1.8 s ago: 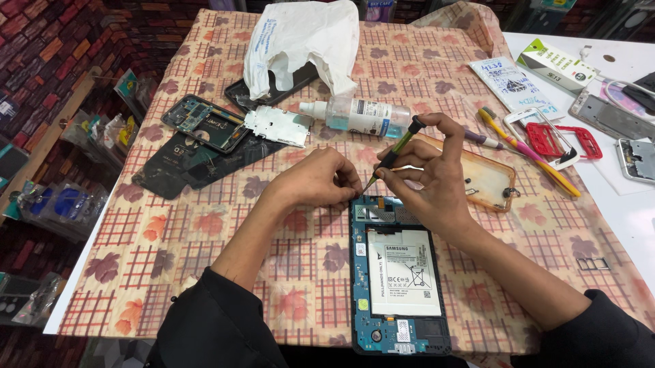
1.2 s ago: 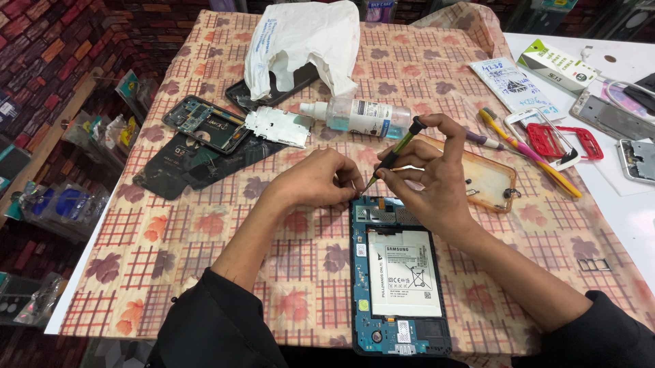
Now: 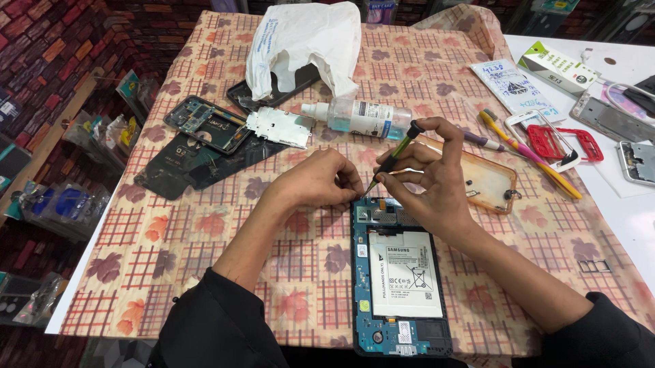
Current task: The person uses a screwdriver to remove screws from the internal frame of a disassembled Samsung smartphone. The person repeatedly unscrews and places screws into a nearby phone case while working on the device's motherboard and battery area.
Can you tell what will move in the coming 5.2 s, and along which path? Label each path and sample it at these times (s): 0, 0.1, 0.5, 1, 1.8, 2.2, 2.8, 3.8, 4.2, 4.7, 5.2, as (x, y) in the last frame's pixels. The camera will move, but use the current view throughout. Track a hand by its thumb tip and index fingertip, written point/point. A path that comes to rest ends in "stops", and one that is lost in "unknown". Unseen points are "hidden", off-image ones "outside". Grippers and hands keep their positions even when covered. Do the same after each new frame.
black and green precision screwdriver: (395, 155) (395, 156) (394, 155) (379, 175) (377, 160) (376, 165) (454, 114) (455, 132) (405, 176) (369, 259) (362, 274)
left hand: (356, 197)/(355, 195) (356, 197)/(355, 194) (358, 196)/(355, 194) (357, 198)/(353, 194) (356, 199)/(348, 193) (358, 199)/(348, 193) (358, 208)/(354, 197) (360, 193)/(358, 182) (355, 320)/(346, 305) (354, 358)/(353, 348) outside/(357, 355)
right hand: (384, 178)/(418, 127) (384, 178)/(419, 127) (384, 177)/(418, 126) (364, 191)/(396, 152) (363, 176)/(393, 125) (362, 182)/(392, 133) (440, 133)/(481, 89) (448, 141)/(483, 95) (399, 194)/(426, 132) (369, 284)/(372, 210) (365, 302)/(362, 228)

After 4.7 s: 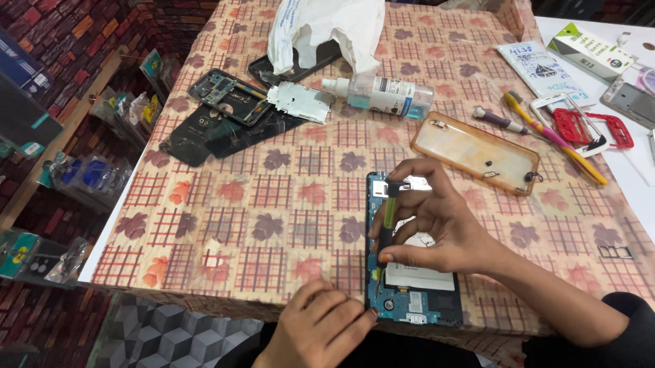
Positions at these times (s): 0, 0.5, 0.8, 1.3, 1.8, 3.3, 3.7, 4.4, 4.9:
black and green precision screwdriver: (387, 229) (379, 244) (387, 238) (411, 239) (412, 243) (407, 241) (412, 240) stops
left hand: (367, 325)/(367, 315) (372, 337)/(370, 324) (377, 327)/(374, 320) (399, 328)/(395, 320) (391, 315)/(391, 311) (401, 322)/(395, 308) (399, 321)/(395, 307) stops
right hand: (386, 253)/(392, 181) (381, 271)/(381, 199) (386, 266)/(390, 194) (411, 263)/(412, 194) (413, 266)/(413, 198) (407, 266)/(407, 194) (412, 264)/(412, 196) (411, 265)/(415, 198) (414, 263)/(418, 195)

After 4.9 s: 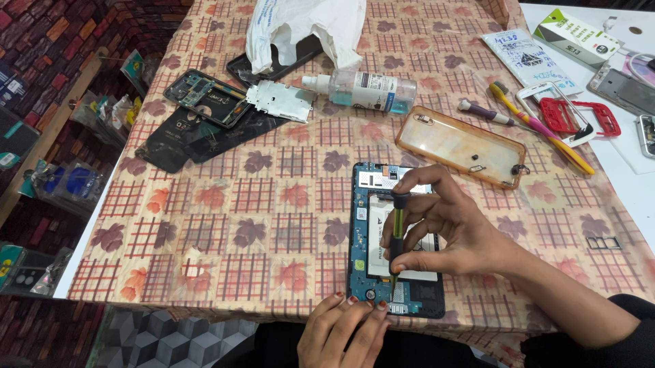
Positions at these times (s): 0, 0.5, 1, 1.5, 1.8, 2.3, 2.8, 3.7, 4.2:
black and green precision screwdriver: (397, 238) (394, 242) (393, 244) (390, 245) (389, 243) (394, 236) (397, 233) (469, 339) (469, 331)
left hand: (385, 325)/(381, 309) (386, 323)/(381, 312) (386, 323)/(380, 311) (388, 321)/(378, 321) (389, 322)/(378, 318) (396, 317)/(380, 302) stops
right hand: (398, 263)/(400, 193) (396, 269)/(394, 199) (395, 271)/(391, 201) (392, 273)/(389, 202) (391, 270)/(388, 200) (395, 260)/(395, 190) (398, 255)/(400, 185) (439, 337)/(473, 318) (441, 322)/(470, 307)

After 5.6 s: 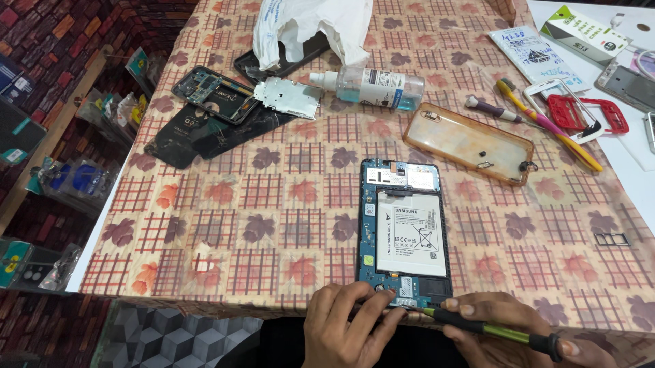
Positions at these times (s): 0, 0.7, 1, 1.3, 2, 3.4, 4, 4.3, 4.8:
black and green precision screwdriver: (479, 327) (467, 312) (435, 302) (427, 310) (421, 296) (408, 113) (398, 120) (398, 119) (396, 127)
left hand: (401, 311)/(385, 294) (400, 313)/(385, 294) (399, 309)/(384, 295) (396, 310)/(385, 295) (397, 313)/(387, 296) (367, 152)/(374, 151) (362, 156)/(369, 155) stops
right hand: (459, 339)/(515, 315) (444, 335)/(513, 298) (424, 318)/(466, 284) (414, 322)/(463, 297) (419, 315)/(453, 281) (396, 125)/(435, 77) (390, 133)/(421, 86) (387, 134)/(420, 85) (383, 140)/(412, 96)

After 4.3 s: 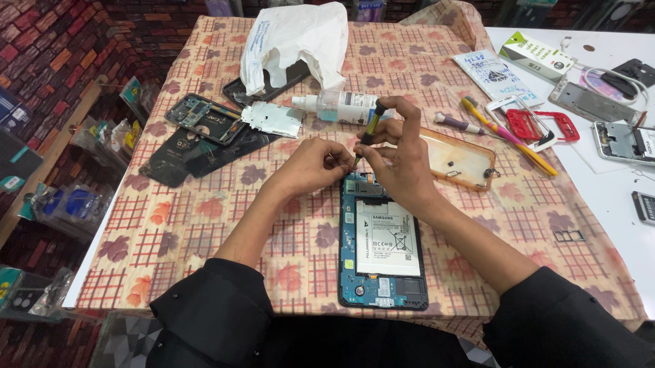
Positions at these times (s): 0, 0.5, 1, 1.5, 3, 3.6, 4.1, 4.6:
black and green precision screwdriver: (369, 133) (368, 140) (364, 136) (366, 134) (406, 126) (408, 132) (406, 145) (407, 137)
left hand: (346, 169)/(349, 167) (344, 170)/(349, 168) (353, 176)/(343, 172) (348, 173)/(343, 168) (388, 147)/(395, 134) (387, 172)/(386, 168) (394, 176)/(382, 172) (399, 175)/(391, 167)
right hand: (361, 146)/(385, 103) (358, 152)/(380, 112) (364, 150)/(379, 106) (364, 152)/(384, 108) (397, 146)/(417, 92) (394, 149)/(422, 100) (398, 163)/(418, 116) (403, 151)/(422, 110)

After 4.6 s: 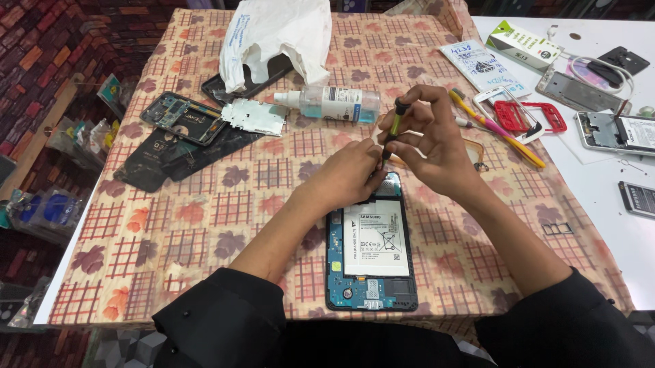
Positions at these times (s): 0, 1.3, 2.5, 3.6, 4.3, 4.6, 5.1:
black and green precision screwdriver: (392, 134) (400, 131) (410, 121) (400, 142) (372, 197) stops
opened Samsung phone with blue board and white battery: (369, 239) (369, 239) (369, 239) (365, 241) (346, 195) stops
left hand: (385, 173)/(377, 165) (373, 177)/(374, 166) (372, 144)/(375, 142) (364, 208)/(360, 174) (338, 167)/(333, 150) (351, 216)/(366, 167) (350, 242)/(377, 181)
right hand: (388, 149)/(406, 106) (402, 134)/(423, 99) (406, 119)/(436, 89) (392, 140)/(419, 100) (369, 209)/(381, 165) (367, 217)/(382, 172) (369, 218)/(384, 173)

